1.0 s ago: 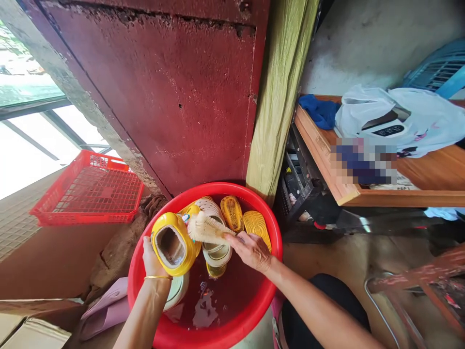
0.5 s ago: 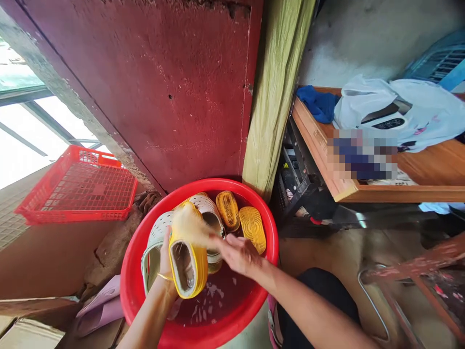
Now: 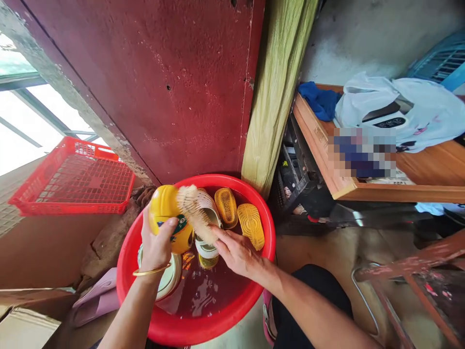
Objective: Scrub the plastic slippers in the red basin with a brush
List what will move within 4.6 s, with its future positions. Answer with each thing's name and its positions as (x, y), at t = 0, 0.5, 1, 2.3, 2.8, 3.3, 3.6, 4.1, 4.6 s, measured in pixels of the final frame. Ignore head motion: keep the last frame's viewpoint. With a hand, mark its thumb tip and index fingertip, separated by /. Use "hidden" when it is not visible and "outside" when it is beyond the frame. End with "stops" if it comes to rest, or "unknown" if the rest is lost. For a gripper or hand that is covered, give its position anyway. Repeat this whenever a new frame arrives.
scrub brush with blue handle: (196, 215) (218, 200) (224, 200) hidden (231, 203) (193, 232) (197, 233) (199, 222) (222, 205)
yellow child's clog: (170, 219) (187, 226) (192, 214) (211, 211) stops
white perforated clog: (166, 272) (166, 272) (166, 272) (166, 272) (162, 284) (171, 274) (179, 270) (189, 256) (193, 256)
left hand: (174, 217)/(163, 204) (203, 230)/(186, 209) (195, 208)/(184, 203) (221, 211)/(214, 206) (167, 249)/(161, 230) (180, 245)/(168, 236) (174, 261)/(179, 237) (196, 252)/(208, 235) (196, 259)/(182, 236)
right hand: (220, 242)/(211, 227) (229, 229)/(223, 213) (231, 224)/(227, 212) unknown

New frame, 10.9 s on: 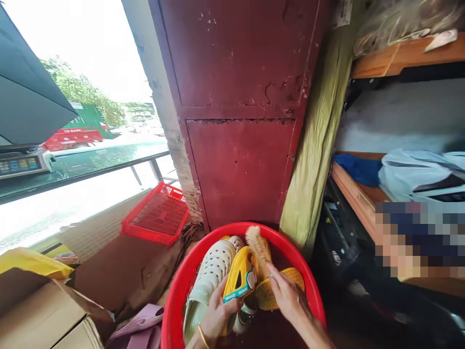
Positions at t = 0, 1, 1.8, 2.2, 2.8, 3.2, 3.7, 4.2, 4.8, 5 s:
scrub brush with blue handle: (259, 250) (219, 324) (274, 260) (247, 290) (267, 308) (259, 264) (276, 280) (286, 296) (294, 311) (298, 307)
white perforated clog: (209, 284) (209, 284) (209, 284) (209, 284) (237, 235) (199, 299) stops
yellow and teal cartoon sandal: (240, 274) hidden (197, 270) (208, 286) (236, 274) (206, 249) (208, 253) (211, 256) (215, 267) (218, 280)
right hand: (272, 284)/(261, 268) (262, 313)/(247, 296) (280, 282)/(276, 267) (253, 313)/(249, 293) (256, 292)/(251, 273) (258, 280)/(258, 265) (290, 307)/(279, 293) (308, 334)/(293, 320) (305, 343)/(299, 317) (302, 325)/(300, 309)

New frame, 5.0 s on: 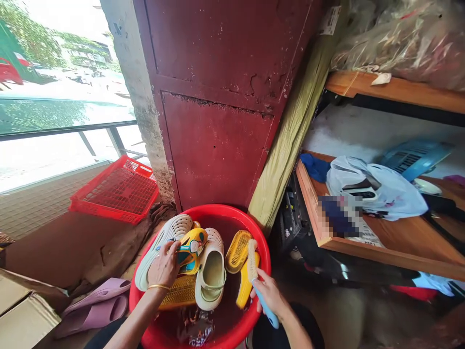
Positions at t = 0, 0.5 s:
scrub brush with blue handle: (253, 269) (259, 259)
yellow and teal cartoon sandal: (189, 252) (181, 258)
left hand: (174, 257)/(181, 247) (247, 272)/(239, 249)
right hand: (253, 279)/(255, 270) (259, 267)/(256, 260)

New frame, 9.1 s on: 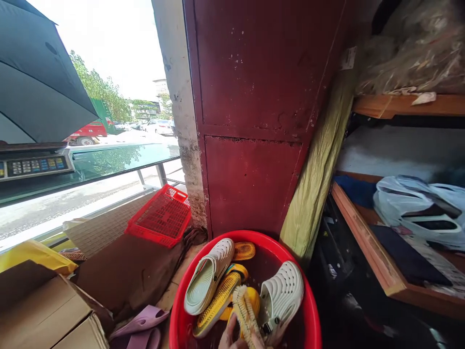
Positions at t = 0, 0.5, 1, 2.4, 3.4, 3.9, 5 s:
scrub brush with blue handle: hidden (250, 313) (263, 296) (274, 296) (275, 296) (252, 292) (268, 291)
yellow child's clog: (247, 301) (250, 306) (248, 316) (234, 265) (254, 274) stops
yellow child's clog: hidden outside outside outside outside (239, 303) hidden
left hand: (248, 339)/(248, 315) outside/(256, 336) (254, 336)/(252, 332) (229, 258)/(226, 261) outside/(255, 339) (234, 300)/(236, 297) unknown

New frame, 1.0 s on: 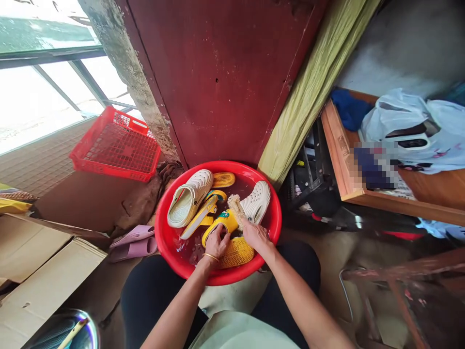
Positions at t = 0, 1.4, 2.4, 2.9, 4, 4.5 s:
scrub brush with blue handle: (238, 211) (246, 210) (247, 210) (226, 209) (242, 207) (250, 203)
yellow child's clog: (221, 227) (204, 189) (225, 195) stops
yellow child's clog: (235, 253) (235, 253) (232, 245) (211, 219) hidden (227, 202)
left hand: (229, 235)/(228, 233) (203, 185)/(200, 188) (218, 262)/(229, 237) (210, 216)/(212, 214) unknown
right hand: (243, 230)/(240, 219) (252, 227)/(250, 217) (250, 224)/(248, 215) (236, 231)/(232, 218) (248, 224)/(246, 216) (254, 215)/(250, 209)

